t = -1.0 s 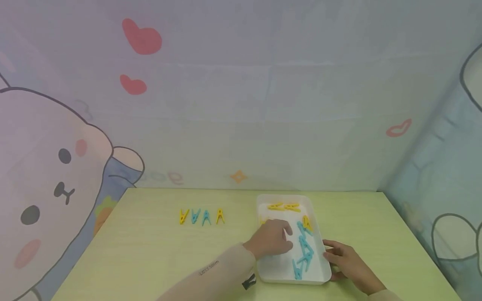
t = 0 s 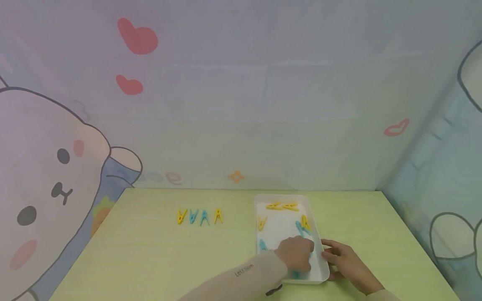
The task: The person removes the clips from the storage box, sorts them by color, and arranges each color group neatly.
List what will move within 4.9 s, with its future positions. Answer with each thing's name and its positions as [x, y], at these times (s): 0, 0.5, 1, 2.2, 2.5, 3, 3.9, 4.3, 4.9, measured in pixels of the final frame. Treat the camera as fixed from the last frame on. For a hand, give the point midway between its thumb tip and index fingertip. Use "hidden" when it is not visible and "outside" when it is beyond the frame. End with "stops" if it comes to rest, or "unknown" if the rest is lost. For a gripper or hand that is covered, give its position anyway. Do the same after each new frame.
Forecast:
blue clothespin: hidden hidden [306, 241] [266, 207] [256, 202] [243, 203] hidden hidden hidden
left hand: [304, 253] [306, 253] [303, 237] [265, 204] [254, 200] [242, 198] [234, 210] stops

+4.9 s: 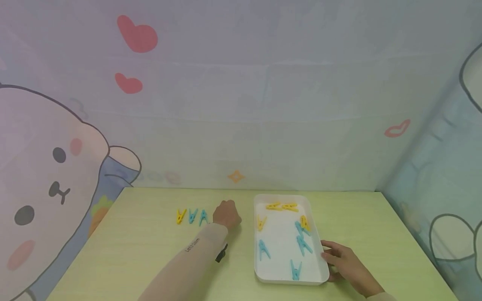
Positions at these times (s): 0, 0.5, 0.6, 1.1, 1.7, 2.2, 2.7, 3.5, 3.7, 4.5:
blue clothespin: [296, 271] [296, 271] [296, 271] [296, 271] [296, 271] [296, 271] [296, 275] [293, 268] [290, 261] [266, 227]
left hand: [233, 213] [237, 207] [239, 203] [259, 208] [280, 237] [290, 255] [293, 259] [288, 249] [286, 245] [266, 220]

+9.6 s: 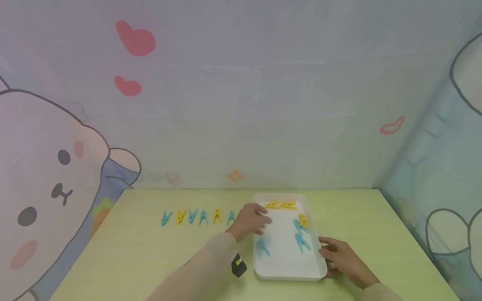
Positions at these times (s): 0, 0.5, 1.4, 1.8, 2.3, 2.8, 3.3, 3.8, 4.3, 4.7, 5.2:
blue clothespin: [302, 242] [302, 242] [302, 242] [304, 246] [299, 245] [296, 243] [288, 234] [269, 228] [237, 227] [214, 229] [187, 233]
left hand: [266, 213] [280, 225] [296, 229] [297, 231] [292, 231] [290, 230] [286, 223] [267, 219] [236, 215] [214, 218] [188, 221]

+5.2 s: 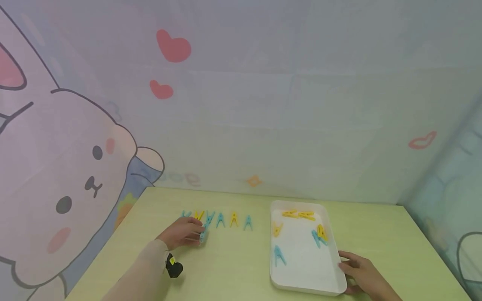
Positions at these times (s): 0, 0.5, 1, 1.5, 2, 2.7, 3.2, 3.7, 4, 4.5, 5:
blue clothespin: [204, 234] [190, 232] [186, 234] [186, 234] [185, 232] stops
left hand: [205, 222] [193, 222] [187, 223] [187, 223] [190, 219] [221, 212] [249, 209] [270, 211] [276, 214] [282, 215] [284, 217]

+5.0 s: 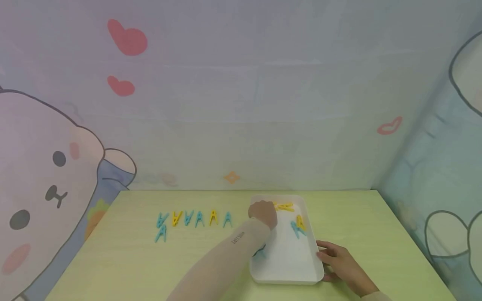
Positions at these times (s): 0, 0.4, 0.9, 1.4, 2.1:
yellow clothespin: hidden hidden hidden [262, 231] [246, 225]
left hand: [264, 211] [267, 213] [267, 213] [262, 214] [251, 213]

